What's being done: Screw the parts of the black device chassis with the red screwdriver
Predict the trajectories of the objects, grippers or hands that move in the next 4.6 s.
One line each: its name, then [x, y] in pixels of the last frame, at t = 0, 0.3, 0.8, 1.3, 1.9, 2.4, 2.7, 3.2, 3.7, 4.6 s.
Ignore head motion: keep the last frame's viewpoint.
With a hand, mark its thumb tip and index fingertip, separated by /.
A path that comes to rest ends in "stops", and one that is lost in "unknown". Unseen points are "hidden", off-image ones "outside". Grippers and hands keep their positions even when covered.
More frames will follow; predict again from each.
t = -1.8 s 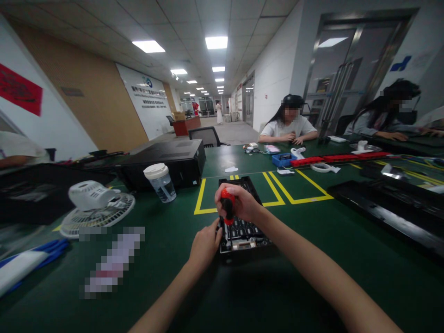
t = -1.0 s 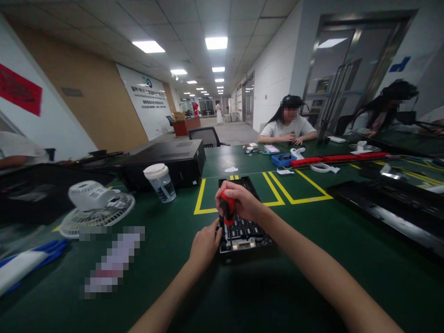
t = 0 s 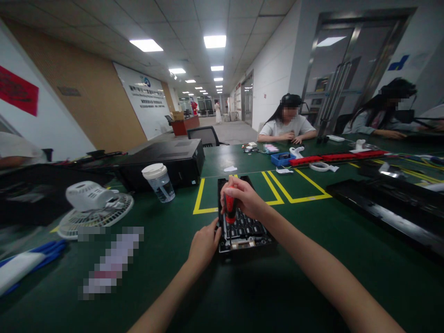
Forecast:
right hand: [226, 191]/[230, 193] [223, 193]/[230, 194] [217, 195]/[227, 195] [216, 194]/[227, 196] [213, 192]/[227, 196] [220, 189]/[223, 191] [216, 192]/[220, 199] [223, 183]/[222, 199] [226, 185]/[220, 197] [228, 186]/[222, 195]

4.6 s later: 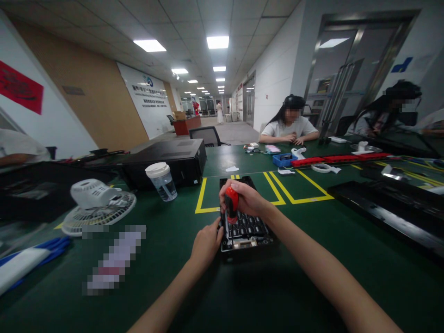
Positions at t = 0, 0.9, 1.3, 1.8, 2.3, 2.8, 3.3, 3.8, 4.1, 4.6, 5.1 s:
right hand: [232, 186]/[227, 194] [232, 188]/[233, 192] [231, 188]/[233, 193] [228, 189]/[234, 192] [224, 194]/[235, 194] [223, 193]/[236, 195] [224, 192]/[236, 194] [223, 194]/[215, 192] [220, 198]/[210, 198] [215, 197]/[221, 199] [227, 186]/[220, 200]

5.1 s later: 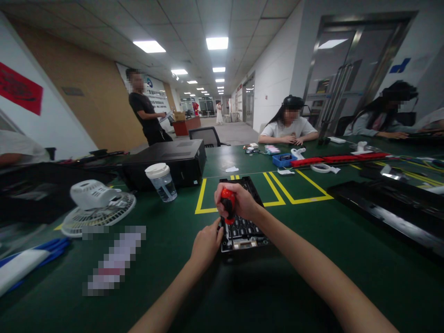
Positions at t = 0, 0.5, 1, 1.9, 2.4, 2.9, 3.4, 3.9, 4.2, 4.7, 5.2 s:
right hand: [227, 186]/[220, 200] [228, 188]/[222, 199] [231, 189]/[226, 198] [231, 190]/[232, 194] [227, 192]/[232, 195] [224, 192]/[230, 196] [223, 192]/[229, 196] [218, 192]/[227, 196] [218, 190]/[227, 196] [220, 189]/[230, 195] [220, 188]/[233, 194]

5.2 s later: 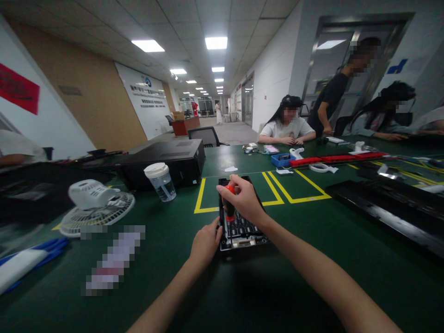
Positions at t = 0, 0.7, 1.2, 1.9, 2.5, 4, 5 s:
right hand: [219, 187]/[232, 193] [222, 186]/[225, 196] [215, 196]/[214, 197] [225, 192]/[221, 204] [227, 189]/[225, 198] [225, 188]/[220, 199] [225, 190]/[218, 200]

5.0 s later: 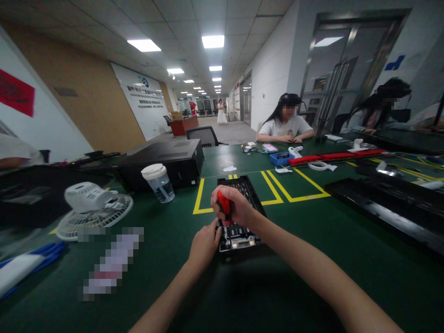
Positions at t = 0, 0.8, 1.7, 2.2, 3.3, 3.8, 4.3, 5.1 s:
red and black screwdriver: [224, 207] [254, 185] [298, 234] [272, 205] [245, 177] hidden hidden [340, 198]
black device chassis with exposed internals: [241, 217] [240, 215] [231, 210] [219, 188] [214, 164] hidden hidden [215, 162]
left hand: [220, 228]/[219, 219] [219, 227]/[218, 218] [218, 226]/[217, 217] [219, 228]/[218, 216] [222, 233]/[222, 231] [222, 235]/[222, 232] [222, 235]/[222, 232] [224, 236]/[222, 236]
right hand: [222, 191]/[215, 201] [251, 185]/[243, 179] [268, 239]/[265, 239] [246, 210]/[248, 208] [228, 176]/[230, 173] unknown

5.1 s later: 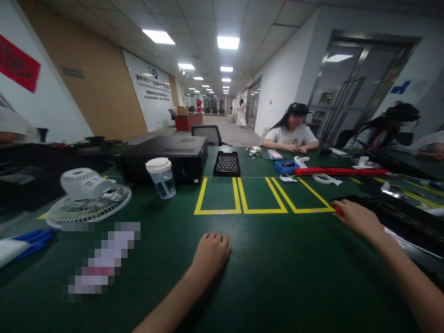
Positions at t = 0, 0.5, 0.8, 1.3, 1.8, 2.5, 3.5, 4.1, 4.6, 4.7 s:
red and black screwdriver: [350, 216] [416, 258] [413, 259] [413, 273] [356, 260] [306, 243] [308, 241] [305, 242] [305, 205] [300, 204]
flat black cover panel: [399, 236] [395, 235] [395, 238] [380, 238] [324, 229] [264, 226] [259, 229] [262, 233] stops
left hand: [230, 244]/[227, 243] [230, 246]/[228, 244] [230, 246]/[227, 245] [230, 245]/[228, 245] [230, 242]/[230, 231] [233, 246]/[229, 225] [230, 256]/[225, 244] [235, 244]/[229, 238] [249, 230]/[242, 224] [250, 229]/[242, 224]
right hand: [334, 214]/[331, 206] [394, 258]/[397, 250] [396, 260]/[396, 253] [380, 251]/[375, 251] [323, 245]/[313, 241] [285, 248]/[271, 246] [289, 248]/[276, 249] [288, 248]/[281, 244] [288, 195]/[289, 195] [286, 192]/[287, 193]

